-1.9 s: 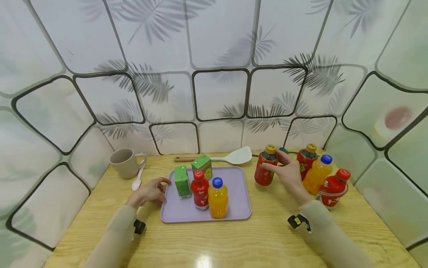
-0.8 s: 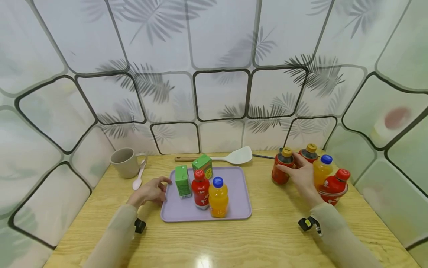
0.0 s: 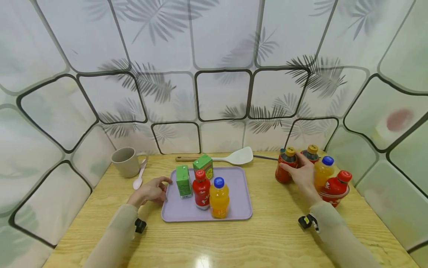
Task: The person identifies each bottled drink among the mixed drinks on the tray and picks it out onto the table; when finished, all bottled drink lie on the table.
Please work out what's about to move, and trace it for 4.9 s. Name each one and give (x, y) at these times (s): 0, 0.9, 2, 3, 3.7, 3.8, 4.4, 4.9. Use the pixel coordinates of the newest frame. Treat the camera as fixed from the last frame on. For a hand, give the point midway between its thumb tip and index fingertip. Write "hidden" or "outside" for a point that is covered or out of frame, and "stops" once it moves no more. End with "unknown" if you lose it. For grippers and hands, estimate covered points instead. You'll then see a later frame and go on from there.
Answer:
right hand: (286, 156) (289, 154) (292, 153) (273, 163) (247, 179) (242, 183) (225, 191) (217, 189)

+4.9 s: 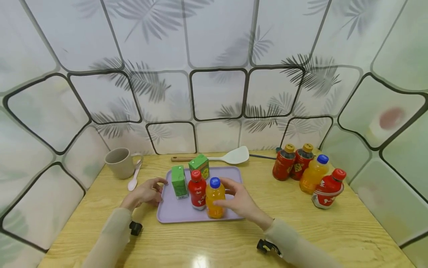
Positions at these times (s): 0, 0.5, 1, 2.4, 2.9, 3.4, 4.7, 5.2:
orange juice bottle with blue cap: (215, 199) (222, 196) (235, 187) (280, 178) (286, 178) (289, 177) (296, 176) (296, 176)
right hand: (214, 189) (220, 187) (235, 177) (281, 168) (287, 166) (291, 165) (300, 163) (299, 161)

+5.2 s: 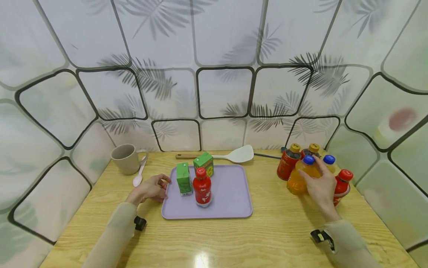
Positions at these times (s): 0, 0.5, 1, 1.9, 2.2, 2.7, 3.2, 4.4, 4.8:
right hand: (305, 162) (307, 161) (309, 160) (269, 173) (257, 177) (240, 181) (227, 184) (204, 182) (201, 182)

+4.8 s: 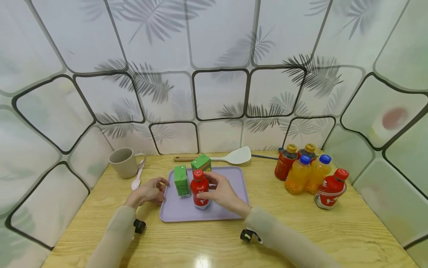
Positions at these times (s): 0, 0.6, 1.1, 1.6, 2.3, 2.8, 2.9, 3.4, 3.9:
red drink bottle with red cap: (200, 190) (211, 188) (224, 185) (236, 185) (258, 184) (276, 186) (279, 188) (289, 189) (298, 189)
right hand: (198, 184) (210, 180) (222, 177) (235, 175) (258, 176) (279, 177) (282, 177) (291, 180) (299, 180)

